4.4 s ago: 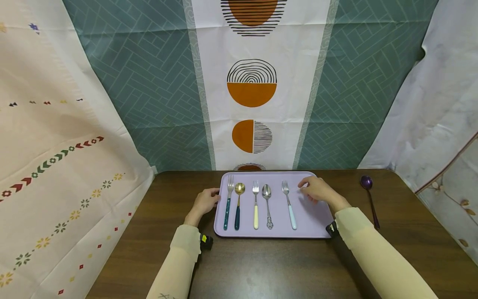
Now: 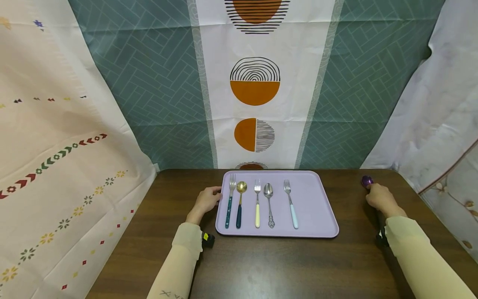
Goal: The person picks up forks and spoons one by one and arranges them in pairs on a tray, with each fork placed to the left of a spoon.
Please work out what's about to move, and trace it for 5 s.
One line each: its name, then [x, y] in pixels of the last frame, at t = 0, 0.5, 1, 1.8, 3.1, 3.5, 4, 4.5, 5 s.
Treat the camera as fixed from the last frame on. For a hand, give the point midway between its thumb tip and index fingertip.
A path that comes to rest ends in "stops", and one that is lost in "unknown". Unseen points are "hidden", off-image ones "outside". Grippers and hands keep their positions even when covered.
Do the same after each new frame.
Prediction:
dark purple long-handled spoon: hidden [372, 200] [372, 199] [360, 198] [347, 196] [344, 196] [336, 195] [328, 195] [319, 197]

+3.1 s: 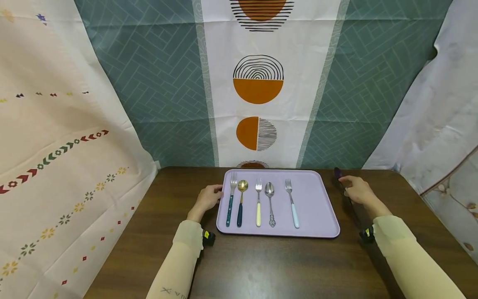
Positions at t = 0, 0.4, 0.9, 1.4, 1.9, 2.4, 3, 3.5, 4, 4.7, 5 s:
dark purple long-handled spoon: [349, 196] [346, 196] [337, 195] [329, 195] [321, 197] [314, 199] [310, 199] [308, 198] [306, 199] [302, 200] [302, 200]
right hand: [342, 187] [339, 187] [328, 188] [321, 189] [314, 189] [308, 192] [303, 192] [302, 192] stops

